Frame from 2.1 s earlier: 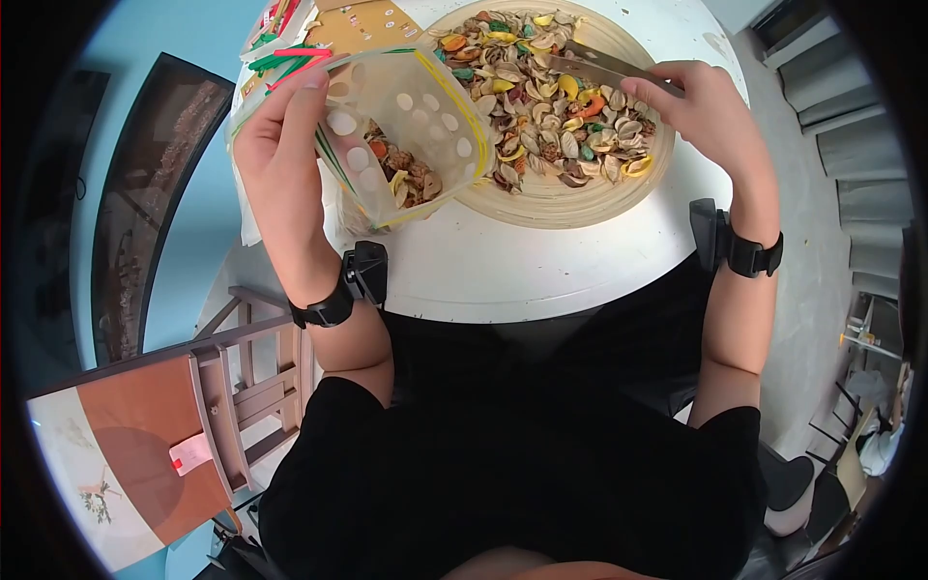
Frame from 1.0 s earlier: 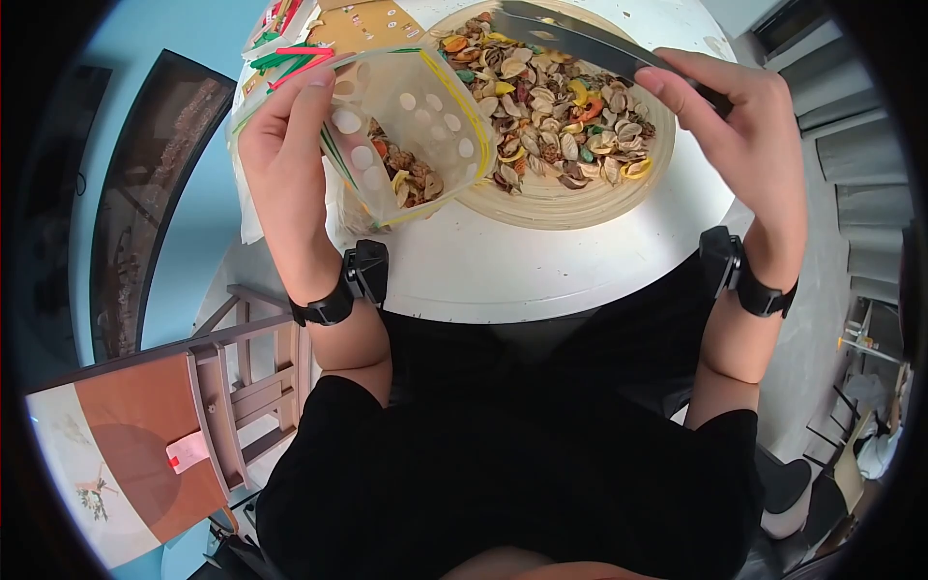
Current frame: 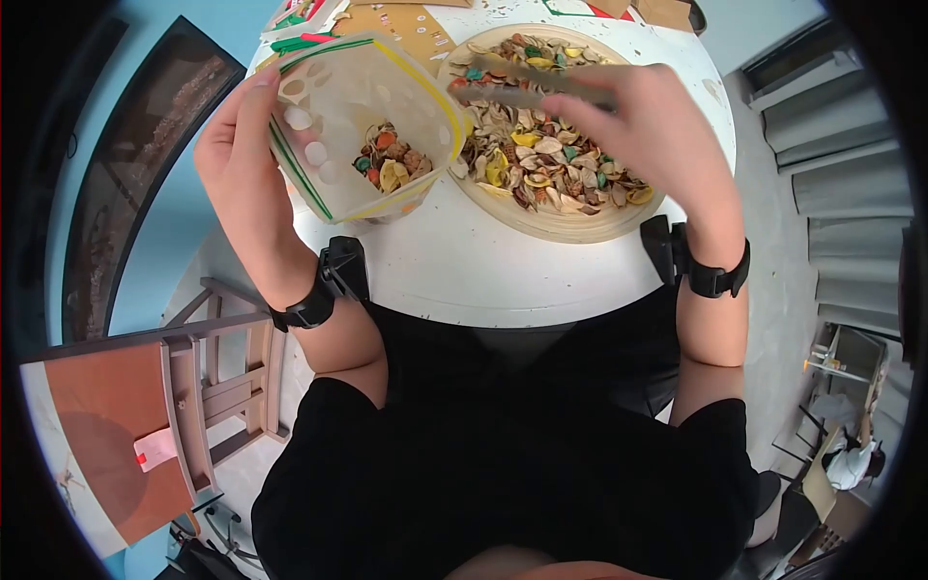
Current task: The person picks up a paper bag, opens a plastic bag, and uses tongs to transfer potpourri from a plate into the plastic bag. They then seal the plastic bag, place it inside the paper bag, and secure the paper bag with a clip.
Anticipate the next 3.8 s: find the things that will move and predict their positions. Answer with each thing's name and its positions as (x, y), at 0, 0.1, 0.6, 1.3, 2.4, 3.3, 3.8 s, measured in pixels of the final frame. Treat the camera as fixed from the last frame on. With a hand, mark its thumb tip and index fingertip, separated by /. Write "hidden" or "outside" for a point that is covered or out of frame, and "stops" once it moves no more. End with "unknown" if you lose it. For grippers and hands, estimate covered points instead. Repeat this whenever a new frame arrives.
clear zip bag with orange and white dots: (368, 133) (353, 133) (336, 146) (427, 132) (435, 139) stops
metal tongs: (529, 87) (516, 133) (514, 66) (622, 122) (626, 82) (631, 122) (626, 70)
left hand: (262, 79)/(284, 66) (248, 86)/(269, 70) (236, 97)/(261, 80) (353, 54)/(368, 47) (361, 61)/(373, 53) stops
right hand: (558, 114)/(576, 101) (539, 147)/(557, 125) (536, 81)/(562, 73) (640, 132)/(646, 132) (659, 120)/(652, 107) (654, 138)/(660, 135) (647, 105)/(644, 93)

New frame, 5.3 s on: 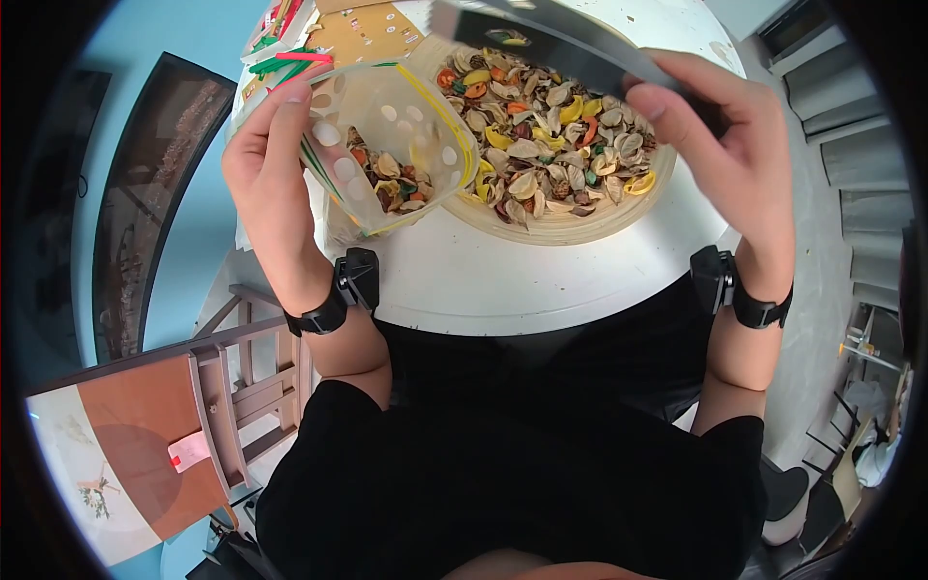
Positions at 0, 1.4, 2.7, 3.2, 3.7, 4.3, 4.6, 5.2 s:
metal tongs: (573, 51) (537, 88) (617, 65) (607, 121) (616, 90) (587, 98) (586, 107) (578, 72)
right hand: (636, 94)/(629, 66) (601, 115)/(601, 97) (648, 93)/(661, 95) (634, 135)/(649, 127) (648, 103)/(657, 98) (614, 109)/(630, 101) (610, 116)/(628, 116) (622, 107)/(627, 94)

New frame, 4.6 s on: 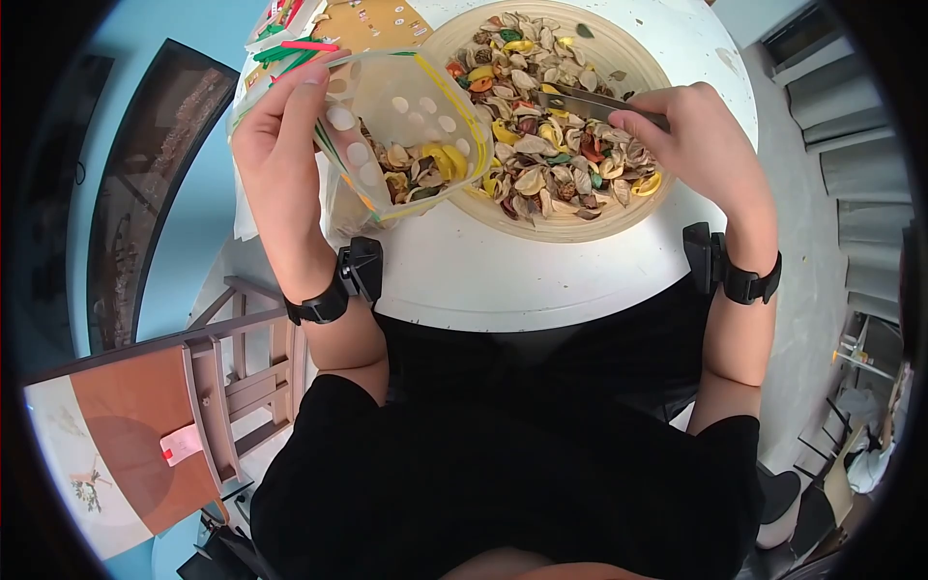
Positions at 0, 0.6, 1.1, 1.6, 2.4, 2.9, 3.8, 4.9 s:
clear zip bag with orange and white dots: (399, 141) (399, 142) (399, 141) (387, 146) (317, 152) (316, 179) (347, 241) (316, 216)
metal tongs: (597, 106) (595, 71) (619, 83) (579, 71) (632, 70) (640, 71) (632, 169) (632, 169)
curved yellow potpourri piece: (552, 96) (552, 96) (531, 45) (453, 25) (376, 157) hidden hidden hidden
left hand: (313, 76)/(333, 61) (313, 76)/(333, 61) (316, 75)/(334, 59) (299, 80)/(314, 60) (228, 113)/(247, 94) (220, 134)/(247, 122) (278, 218)/(278, 154) (264, 273)/(250, 228)
right hand: (620, 116)/(637, 117) (635, 107)/(639, 95) (650, 100)/(653, 92) (633, 111)/(622, 89) (663, 107)/(670, 90) (660, 91)/(678, 92) (403, 187)/(363, 155) (330, 90)/(343, 89)

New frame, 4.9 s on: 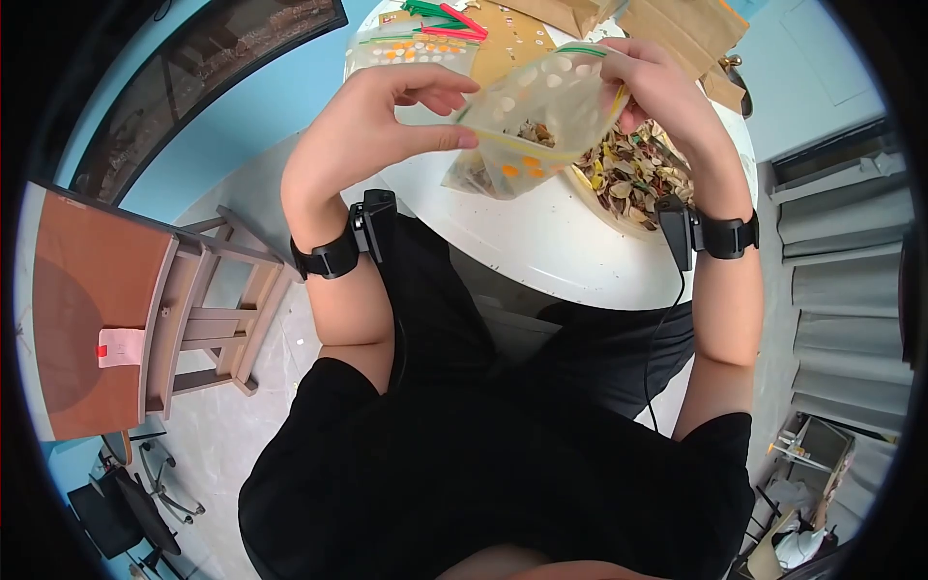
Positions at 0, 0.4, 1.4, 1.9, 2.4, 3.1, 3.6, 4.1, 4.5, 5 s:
clear zip bag with orange and white dots: (534, 123) (498, 102) (524, 133) (525, 154) (528, 152) (507, 155) (503, 160) (509, 169) (516, 174) (518, 161)
left hand: (470, 135)/(472, 99) (421, 52)/(424, 63) (514, 79)/(506, 34) (547, 114)/(527, 101) (521, 120)/(490, 117) (491, 104)/(452, 111) (494, 102)/(475, 115) (530, 113)/(520, 125) (526, 119)/(521, 119) (510, 105)/(491, 116)
right hand: (599, 63)/(579, 66) (590, 89)/(577, 88) (590, 99)/(589, 109) (576, 116)/(576, 113) (576, 126)/(585, 123) (552, 121)/(577, 116) (529, 122)/(562, 121) (528, 125)/(561, 124) (539, 132)/(569, 133) (563, 129)/(589, 128)

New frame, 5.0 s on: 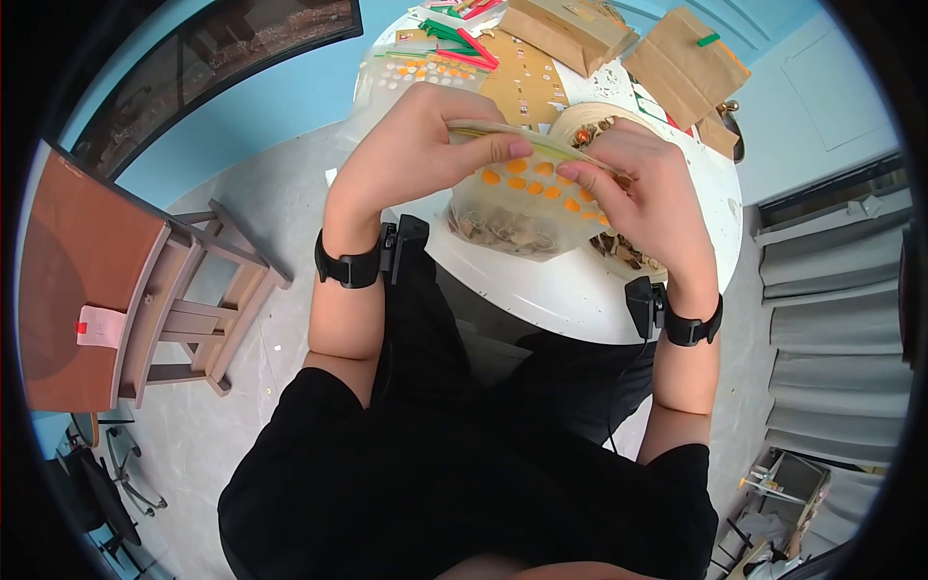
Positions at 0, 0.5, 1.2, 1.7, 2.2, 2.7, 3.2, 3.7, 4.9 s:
clear zip bag with orange and white dots: (522, 196) (518, 175) (589, 233) (681, 277) (695, 331) (651, 295) (530, 332) (494, 370) (611, 191)
brown paper bag with Santa tag: (567, 29) (567, 29) (567, 29) (567, 29) (575, 26) (468, 19) (450, 199) (432, 199) (325, 211)
left hand: (522, 142)/(501, 151) (477, 115)/(466, 126) (517, 166)/(511, 179) (613, 50)/(608, 45) (576, 37)/(566, 26) (391, 22)/(402, 3) (263, 248)/(298, 259) (332, 251)/(330, 220) (261, 214)/(273, 214)
right hand: (568, 170)/(591, 171) (610, 155)/(619, 166) (663, 245)/(676, 247) (703, 291)/(703, 306) (705, 346)/(704, 357) (678, 289)/(658, 263) (650, 173)/(576, 144) (461, 272)/(455, 281) (646, 186)/(649, 150)

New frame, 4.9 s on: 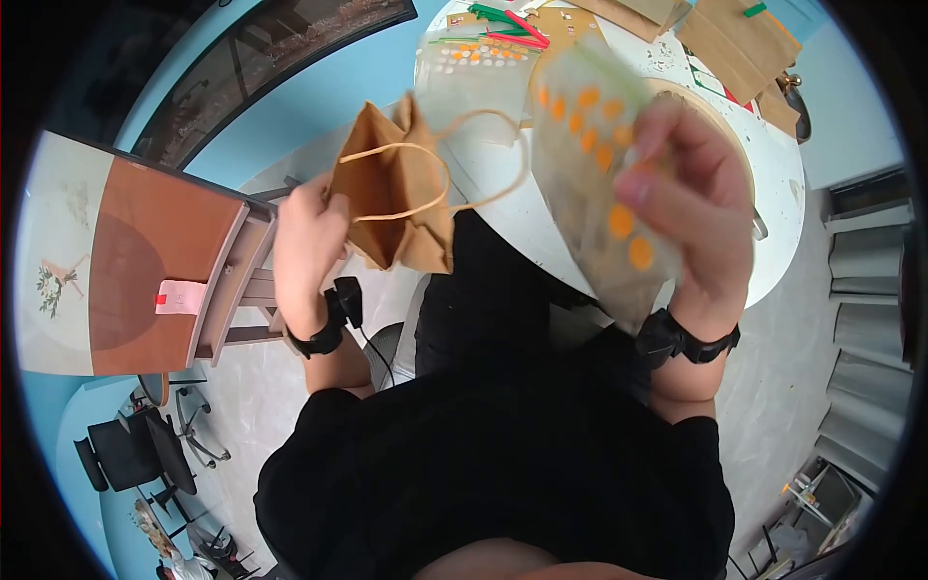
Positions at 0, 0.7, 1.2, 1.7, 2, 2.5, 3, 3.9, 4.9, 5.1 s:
clear zip bag with orange and white dots: (602, 181) (423, 170) (428, 165) (413, 164) (433, 189) (409, 185) (418, 151) hidden hidden hidden
brown paper bag with Santa tag: (394, 188) (420, 190) (399, 176) (380, 169) (414, 192) (396, 187) (408, 148) (446, 168) (441, 145) (462, 148)
red sealing clip: (525, 33) (525, 33) (525, 33) (525, 33) (525, 33) (525, 33) (525, 33) (525, 33) outside (578, 61)
left hand: (334, 198)/(346, 196) (359, 180)/(371, 197) (344, 172)/(353, 183) (345, 162)/(356, 180) (351, 174)/(364, 186) (336, 172)/(354, 178) (335, 168)/(348, 152) (360, 177)/(368, 164) (364, 161)/(370, 149) (384, 156)/(388, 145)
right hand: (631, 176)/(641, 141) (466, 215)/(465, 208) (453, 206)/(450, 163) (458, 217)/(452, 187) (455, 203)/(453, 173) (463, 172)/(459, 163) (485, 244)/(515, 169) (576, 27)/(547, 33) (638, 2)/(627, 1) (661, 103)/(658, 76)

